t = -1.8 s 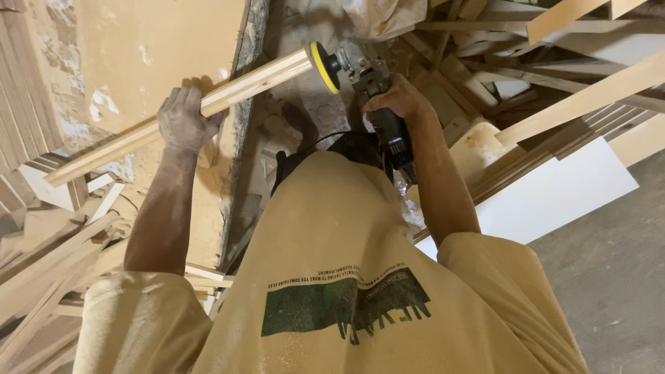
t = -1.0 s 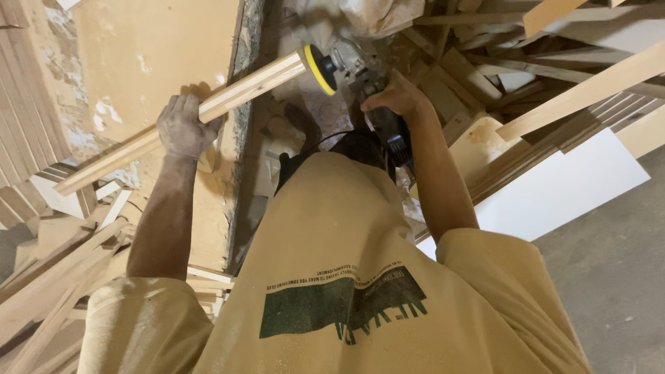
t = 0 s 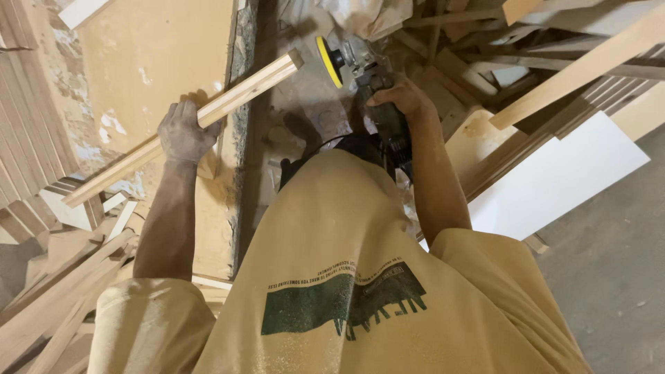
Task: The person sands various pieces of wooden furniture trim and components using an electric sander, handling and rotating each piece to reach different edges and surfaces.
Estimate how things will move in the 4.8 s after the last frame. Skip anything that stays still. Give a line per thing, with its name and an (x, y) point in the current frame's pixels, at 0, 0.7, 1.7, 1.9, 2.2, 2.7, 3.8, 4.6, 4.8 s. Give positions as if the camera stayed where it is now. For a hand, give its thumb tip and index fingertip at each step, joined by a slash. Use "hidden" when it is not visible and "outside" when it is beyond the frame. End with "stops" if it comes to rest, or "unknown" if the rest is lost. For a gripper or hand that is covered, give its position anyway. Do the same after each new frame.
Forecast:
electric sander with yellow disc: (378, 96) (438, 120) (452, 140) (438, 141) (413, 139) (388, 165) (386, 139) stops
bunch of straight white-faced boards: (185, 129) (147, 79) (198, 114) (210, 113) (171, 120) (202, 112) (208, 113) stops
left hand: (219, 115)/(199, 114) (160, 140)/(132, 154) (163, 115)/(168, 125) (160, 112)/(167, 123) (173, 103)/(122, 121) (227, 115)/(202, 100) (219, 111)/(195, 110) (222, 112)/(198, 105) (223, 113)/(200, 100)
right hand: (368, 101)/(368, 81) (428, 119)/(426, 103) (449, 132)/(445, 121) (438, 135)/(440, 124) (406, 149)/(405, 124) (381, 167)/(381, 151) (375, 148)/(386, 116) (377, 147)/(382, 142) (375, 154)/(379, 140)

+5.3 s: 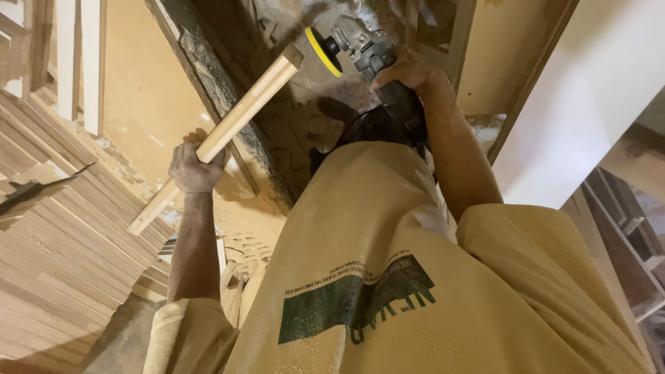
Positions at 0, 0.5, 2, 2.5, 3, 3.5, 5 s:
electric sander with yellow disc: (382, 73) (376, 76) (450, 114) (541, 245) (571, 297) (568, 316) (508, 189)
bunch of straight white-faced boards: (215, 142) (214, 146) (206, 160) (231, 152) (500, 127) (606, 86) outside
left hand: (222, 141)/(200, 139) (223, 140)/(203, 141) (210, 156)/(189, 144) (227, 161)/(200, 162) (523, 102)/(490, 80) (592, 84)/(554, 73) outside
right hand: (370, 88)/(372, 76) (366, 98)/(368, 84) (444, 122)/(444, 91) (516, 250)/(537, 223) (550, 290)/(575, 275) (561, 318)/(573, 297) (505, 190)/(513, 164)

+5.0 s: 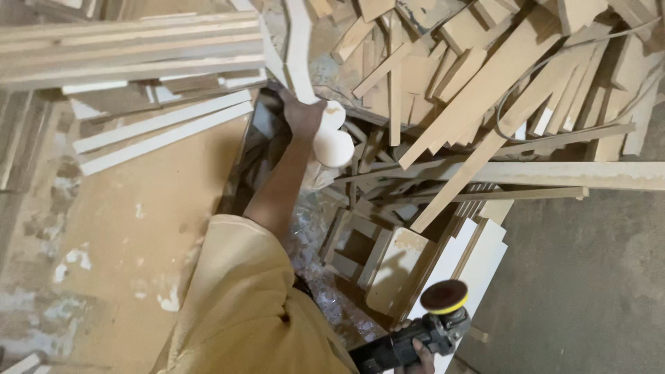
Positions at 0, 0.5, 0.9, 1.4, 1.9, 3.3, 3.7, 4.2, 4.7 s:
electric sander with yellow disc: (416, 338) (409, 328) (375, 333) (350, 349) (342, 350) (262, 264) (280, 258) (317, 208) (303, 170)
curved white wooden piece: (299, 36) (235, 183) (127, 248) (160, 244) (184, 219) (157, 239) stops
left hand: (327, 105)/(294, 95) (203, 278)/(191, 274) (134, 307)/(95, 307) (136, 217)/(92, 223) (202, 220)/(183, 203) (196, 184)/(188, 175) (196, 183)/(186, 169) (195, 185)/(179, 171) (193, 190)/(173, 175)
right hand: (415, 337)/(418, 321) (410, 335)/(406, 301) (373, 339)/(371, 305) (348, 356)/(354, 325) (338, 354)/(346, 321) (265, 259)/(259, 255) (278, 260)/(274, 255) (318, 221)/(311, 191) (313, 181)/(310, 162)

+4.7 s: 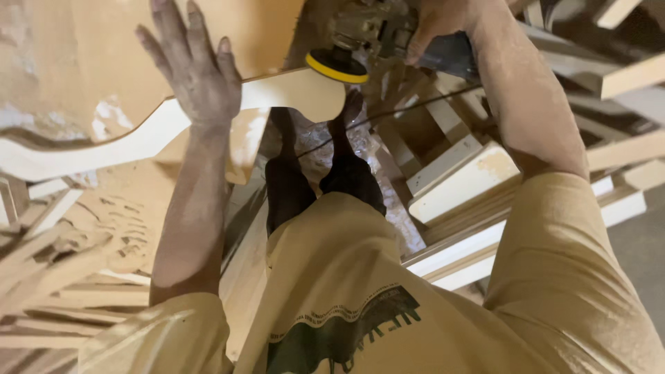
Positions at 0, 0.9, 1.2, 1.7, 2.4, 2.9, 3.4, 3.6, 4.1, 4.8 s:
electric sander with yellow disc: (400, 36) (325, 181) (394, 224) (404, 246) (376, 213) (216, 186) (330, 123) (364, 109) (390, 206) (401, 251)
curved white wooden piece: (175, 114) (173, 104) (171, 113) (179, 112) (156, 125) (151, 139) (162, 131) (159, 129) (140, 144) (98, 153)
left hand: (225, 41)/(191, 8) (227, 41)/(195, 3) (218, 114)/(182, 83) (210, 113)/(189, 109) (191, 121)/(162, 115) (181, 123)/(173, 105) (193, 120)/(178, 104) (193, 118)/(174, 103) (188, 102)/(188, 104) (62, 183)/(85, 164)
right hand: (409, 63)/(417, 23) (316, 186)/(315, 179) (394, 221)/(395, 216) (397, 249)/(403, 230) (349, 221)/(368, 212) (234, 216)/(231, 177) (328, 171)/(341, 119) (346, 151)/(373, 108) (378, 208)/(381, 202) (393, 253)/(402, 230)

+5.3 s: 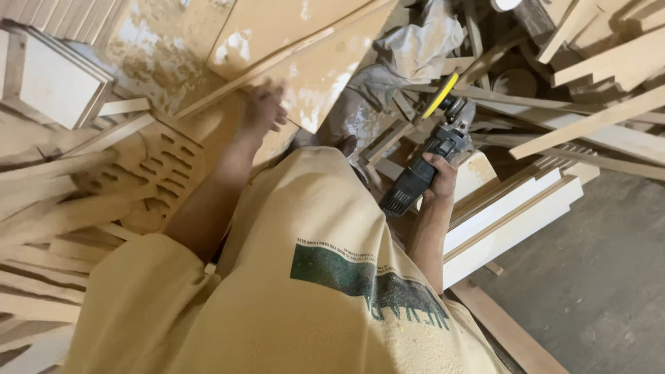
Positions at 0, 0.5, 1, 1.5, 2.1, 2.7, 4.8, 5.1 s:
electric sander with yellow disc: (431, 158) (365, 97) (359, 72) (394, 48) (402, 30) (372, 77) (389, 113) (397, 114)
curved white wooden piece: (286, 54) (284, 59) (299, 57) (306, 54) (304, 57) (303, 58) hidden hidden
left hand: (285, 80)/(279, 95) (266, 81)/(254, 78) (264, 85)/(253, 80) (264, 91)/(254, 81) (262, 93)/(252, 81) (258, 93)/(250, 85) unknown
right hand: (425, 152)/(428, 144) (358, 121)/(367, 81) (364, 104)/(364, 61) (391, 81)/(411, 54) (389, 61)/(416, 38) (353, 95)/(363, 83) (374, 130)/(393, 114) (383, 129)/(396, 117)

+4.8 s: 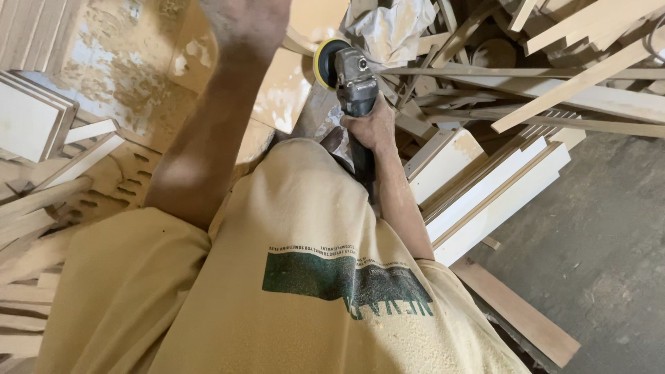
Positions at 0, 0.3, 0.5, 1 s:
electric sander with yellow disc: (359, 100) (366, 100) (378, 107) (372, 93)
curved white wooden piece: hidden hidden (197, 5) (177, 139)
right hand: (345, 120)/(363, 100) (354, 117)/(366, 103) (362, 123)/(370, 114) (363, 114)/(369, 99)

